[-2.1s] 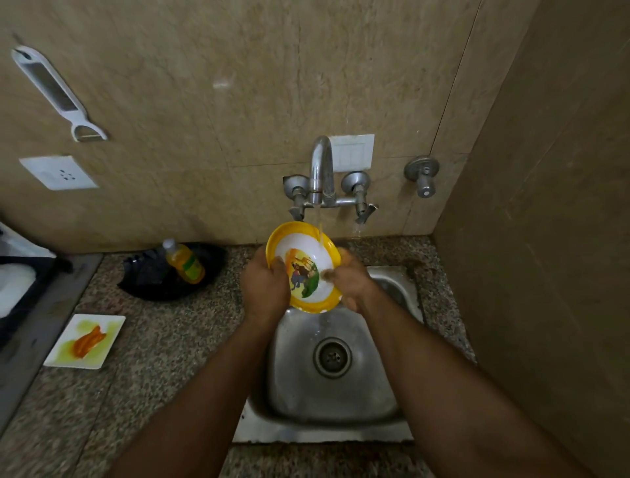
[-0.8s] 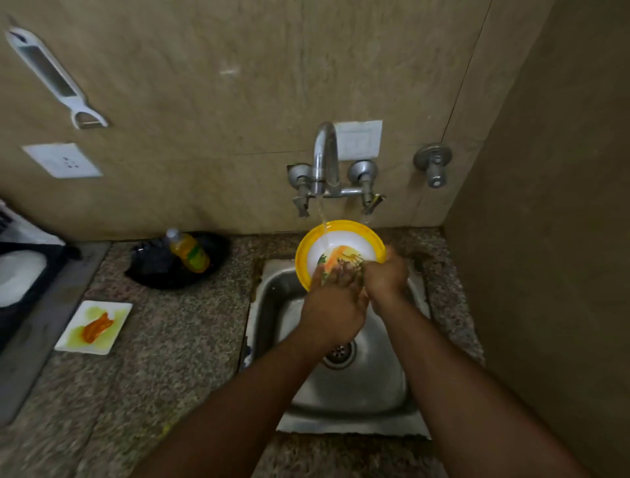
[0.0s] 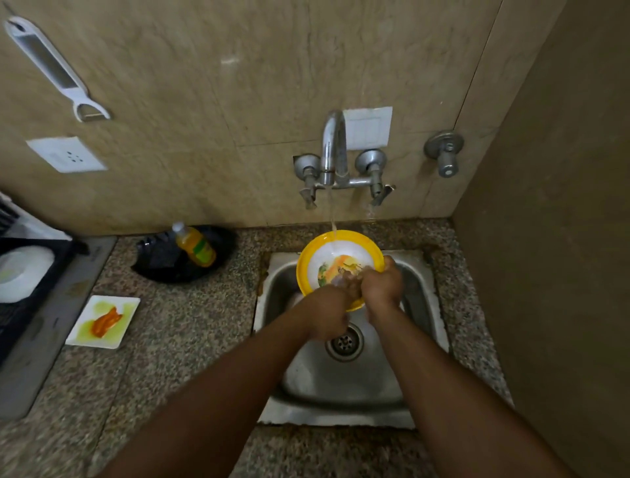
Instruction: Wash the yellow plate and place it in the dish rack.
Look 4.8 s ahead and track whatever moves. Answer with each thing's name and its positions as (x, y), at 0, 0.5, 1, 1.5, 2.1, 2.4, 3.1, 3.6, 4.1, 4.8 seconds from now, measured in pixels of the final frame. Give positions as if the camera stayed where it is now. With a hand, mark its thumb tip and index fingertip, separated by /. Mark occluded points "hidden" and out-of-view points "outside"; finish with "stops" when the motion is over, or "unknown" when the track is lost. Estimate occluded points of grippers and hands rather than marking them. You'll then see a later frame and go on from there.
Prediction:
yellow-rimmed round plate: (340, 268) (350, 239) (337, 254) (332, 268) (345, 254) (334, 260) (321, 266) (314, 271) (316, 275) (326, 262)
left hand: (345, 320)/(357, 288) (329, 282)/(326, 245) (311, 256)/(309, 234) (291, 255)/(286, 267) (328, 230)/(341, 241) (330, 231)/(344, 236) (312, 219)/(338, 229) (301, 213)/(330, 223) (304, 213)/(332, 226) (309, 229)/(323, 233)
right hand: (365, 269)/(370, 261) (376, 237)/(385, 221) (357, 261)/(353, 260) (364, 265)/(359, 267) (349, 285)/(345, 248) (337, 233)/(340, 216) (319, 225)/(319, 227) (313, 237)/(321, 223) (314, 241)/(315, 231) (326, 216)/(321, 222)

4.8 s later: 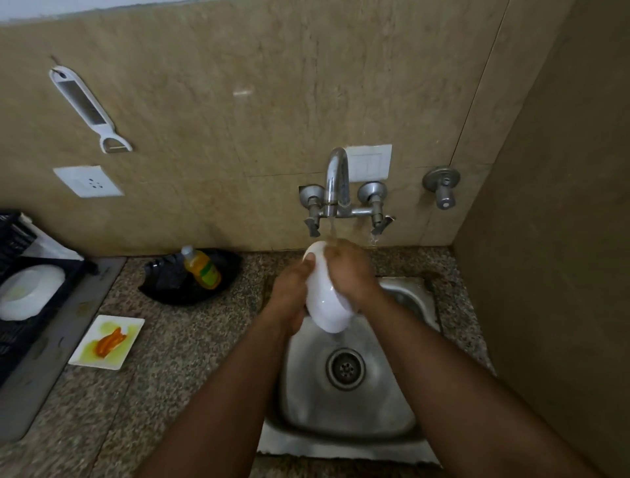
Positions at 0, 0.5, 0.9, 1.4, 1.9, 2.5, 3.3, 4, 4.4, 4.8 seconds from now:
yellow-rimmed round plate: (327, 289) (325, 279) (344, 276) (351, 272) (356, 275) (339, 272) (335, 279) (338, 251) (340, 238) (337, 263)
left hand: (311, 257)/(325, 261) (287, 266)/(298, 271) (340, 271)/(327, 263) (358, 271)/(355, 245) (350, 250)/(330, 235) (297, 247)/(325, 259) (310, 275)/(316, 264) (296, 253)/(297, 231) (292, 241)/(292, 215) (292, 267)/(296, 246)
right hand: (328, 244)/(323, 250) (355, 265)/(348, 262) (349, 261)/(343, 262) (366, 248)/(357, 250) (379, 263)/(374, 260) (346, 303)/(328, 279) (360, 249)/(387, 213) (382, 238)/(380, 244) (396, 217)/(381, 216) (385, 247)/(379, 240)

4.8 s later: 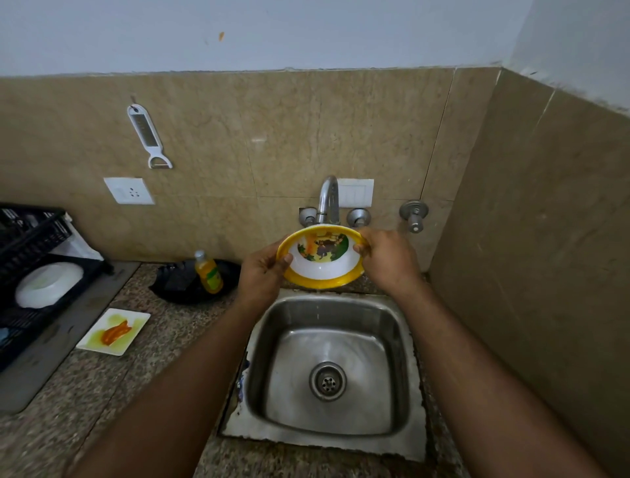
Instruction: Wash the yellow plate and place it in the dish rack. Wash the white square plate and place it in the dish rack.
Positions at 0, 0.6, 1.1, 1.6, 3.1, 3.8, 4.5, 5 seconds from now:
yellow-rimmed round plate: (323, 256) (310, 302) (230, 292) (35, 246) outside outside outside hidden
white square plate: (113, 331) (113, 331) (113, 331) (113, 331) (113, 331) (113, 329) (209, 321) (313, 277)
left hand: (288, 256)/(292, 242) (287, 305)/(292, 283) (186, 302)/(184, 283) outside outside (93, 327)/(89, 335) (183, 300)/(199, 312) (282, 255)/(293, 270)
right hand: (359, 245)/(355, 241) (333, 287)/(320, 297) (253, 291)/(248, 292) (57, 241)/(56, 242) outside/(3, 225) (131, 326)/(143, 325) (240, 305)/(234, 309) (352, 226)/(359, 233)

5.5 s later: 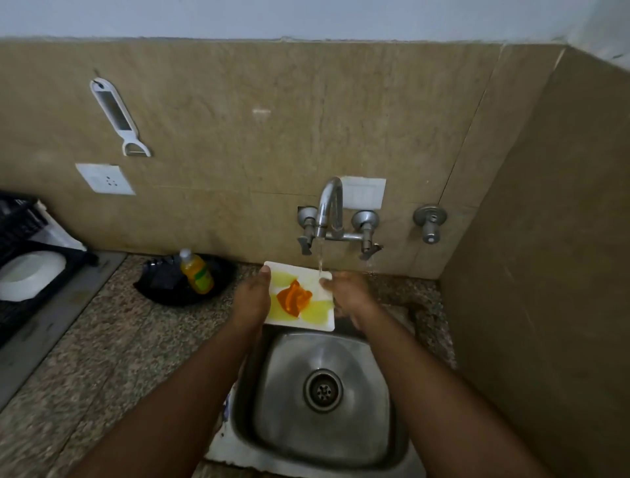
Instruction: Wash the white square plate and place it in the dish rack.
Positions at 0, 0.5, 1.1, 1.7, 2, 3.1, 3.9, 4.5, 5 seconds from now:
white square plate: (298, 297) (294, 297) (285, 287) (294, 285) (297, 283) (288, 285) (300, 289) (292, 285) (293, 293)
left hand: (266, 265)/(277, 280) (262, 270)/(268, 285) (249, 266)/(257, 282) (261, 261)/(266, 276) (263, 263)/(267, 276) (261, 284)/(263, 288) (285, 282)/(290, 292) (280, 284)/(288, 290) (256, 272)/(280, 279)
right hand: (321, 277)/(320, 283) (313, 268)/(308, 279) (300, 290)/(301, 281) (307, 278)/(309, 278) (323, 273)/(320, 277) (326, 290)/(322, 290) (319, 302)/(313, 285) (320, 284)/(313, 286) (321, 286)/(316, 282)

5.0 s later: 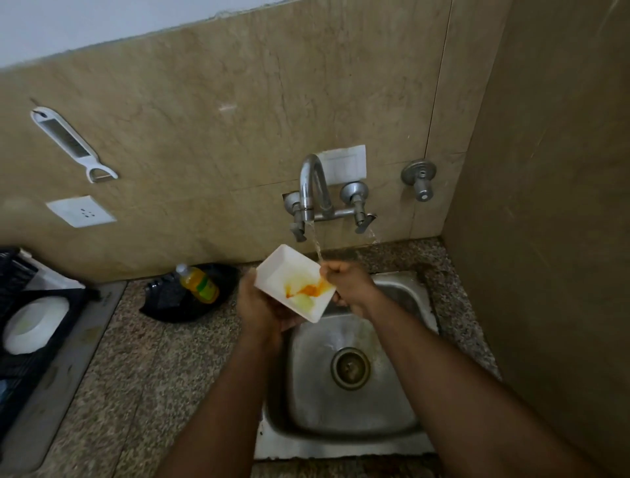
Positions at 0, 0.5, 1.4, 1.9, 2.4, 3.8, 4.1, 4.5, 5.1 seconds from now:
white square plate: (296, 283) (290, 275) (295, 273) (294, 284) (297, 288) (305, 278) (304, 279) (307, 290) (330, 290)
left hand: (253, 271)/(279, 273) (266, 274)/(269, 277) (289, 276)/(290, 276) (266, 272)/(261, 280) (268, 277)/(269, 286) (290, 277)/(295, 279) (295, 285)/(297, 287) (302, 293)/(301, 287) (346, 309)/(333, 281)
right hand: (323, 270)/(317, 267) (314, 278)/(311, 274) (328, 271)/(320, 255) (313, 280)/(308, 267) (313, 272)/(308, 278) (308, 302)/(311, 279) (308, 284)/(316, 261) (315, 274)/(326, 253) (341, 286)/(338, 282)

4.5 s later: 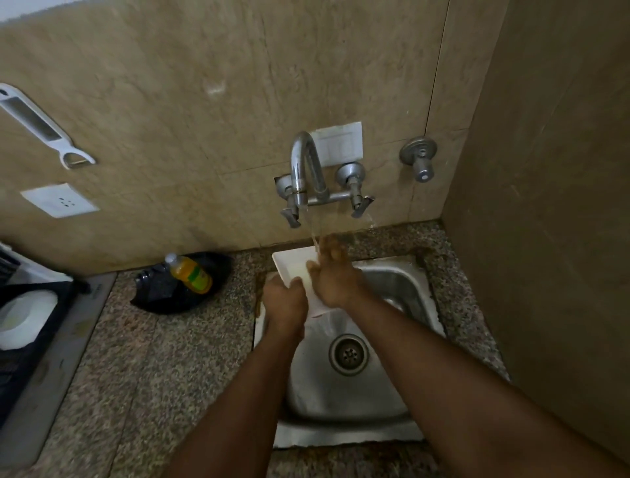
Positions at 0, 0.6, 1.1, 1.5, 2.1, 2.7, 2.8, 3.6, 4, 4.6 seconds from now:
white square plate: (303, 278) (327, 277) (340, 274) (332, 279) (335, 278) (315, 278) (314, 281) (293, 263) (295, 264) (326, 275)
left hand: (298, 281)/(297, 275) (344, 296)/(330, 268) (347, 263)/(327, 241) (334, 233)/(324, 247) (326, 248)/(322, 258) (293, 251)/(294, 266) (294, 254)/(293, 269) (269, 248)/(272, 251) (277, 260)/(269, 258) (332, 276)/(283, 264)
right hand: (311, 261)/(322, 239) (338, 273)/(335, 269) (348, 257)/(340, 267) (339, 254)/(333, 266) (354, 260)/(353, 254) (313, 246)/(343, 251) (330, 236)/(339, 255) (316, 269)/(319, 268) (322, 267)/(324, 266) (351, 268)/(364, 264)

